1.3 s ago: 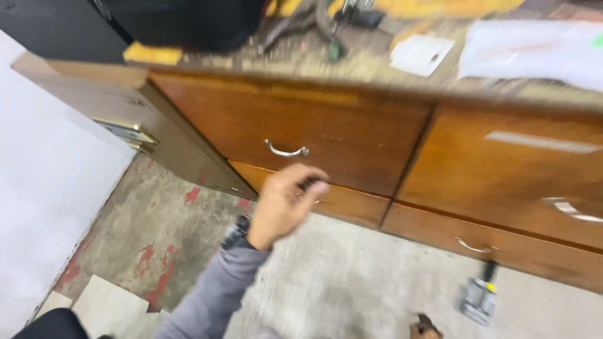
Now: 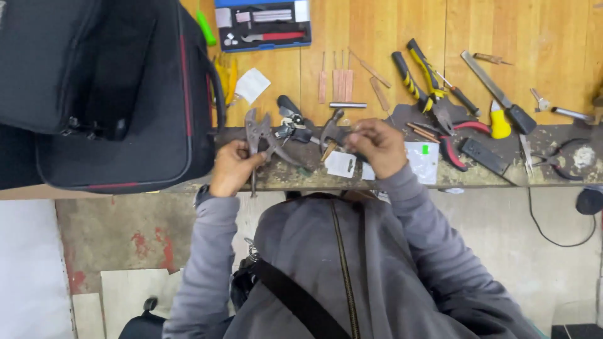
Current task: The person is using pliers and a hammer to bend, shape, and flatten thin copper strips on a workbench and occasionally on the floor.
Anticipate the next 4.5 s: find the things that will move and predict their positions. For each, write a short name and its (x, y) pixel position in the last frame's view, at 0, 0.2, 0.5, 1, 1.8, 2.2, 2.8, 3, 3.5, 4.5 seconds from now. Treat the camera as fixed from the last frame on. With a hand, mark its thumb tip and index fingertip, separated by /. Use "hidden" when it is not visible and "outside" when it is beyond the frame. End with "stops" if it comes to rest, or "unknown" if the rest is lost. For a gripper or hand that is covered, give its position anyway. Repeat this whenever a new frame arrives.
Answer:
rusty locking pliers: (261, 143) (269, 170) (328, 185) (344, 173) (347, 175) (345, 176) (328, 131) (323, 128) (311, 135) (311, 113)
thin metal wire strip: hidden (341, 142) (360, 140) (363, 138) (366, 138) (363, 141) (325, 89) (317, 85) (299, 90) (345, 81)
small claw hammer with black handle: (349, 139) (361, 116) stops
left hand: (266, 155)/(255, 147) (279, 184)/(280, 154) (336, 208)/(346, 184) (354, 201)/(360, 187) (357, 188)/(360, 191) (359, 183)/(354, 182) (359, 124)/(353, 134) (352, 120)/(351, 141) (340, 125)/(343, 151) (325, 126)/(314, 107)
right hand: (354, 136)/(355, 127) (349, 137)/(345, 131) (367, 137)/(360, 135) (367, 134)/(362, 132) (367, 134)/(364, 135) (368, 137)/(360, 129) (325, 191)/(344, 162) (327, 193)/(347, 164) (319, 192)/(340, 170) (452, 89)/(429, 81)

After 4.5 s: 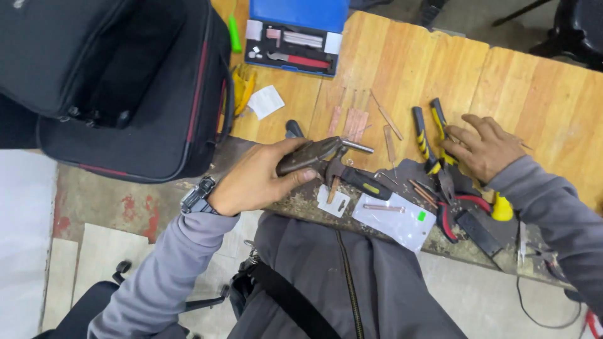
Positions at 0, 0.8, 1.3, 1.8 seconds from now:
rusty locking pliers: (309, 155) (302, 174) (320, 193) (316, 192)
thin metal wire strip: (351, 135) (343, 143) (357, 169) (350, 171)
yellow and black combination pliers: (435, 151) (435, 199) (394, 213) (388, 208)
left hand: (317, 175)/(314, 149) (308, 186)/(308, 164) (323, 204)/(316, 179) (318, 202)/(317, 182)
right hand: (464, 156)/(443, 142) (435, 242)/(445, 224) (395, 260)/(382, 234) (392, 255)/(379, 231)

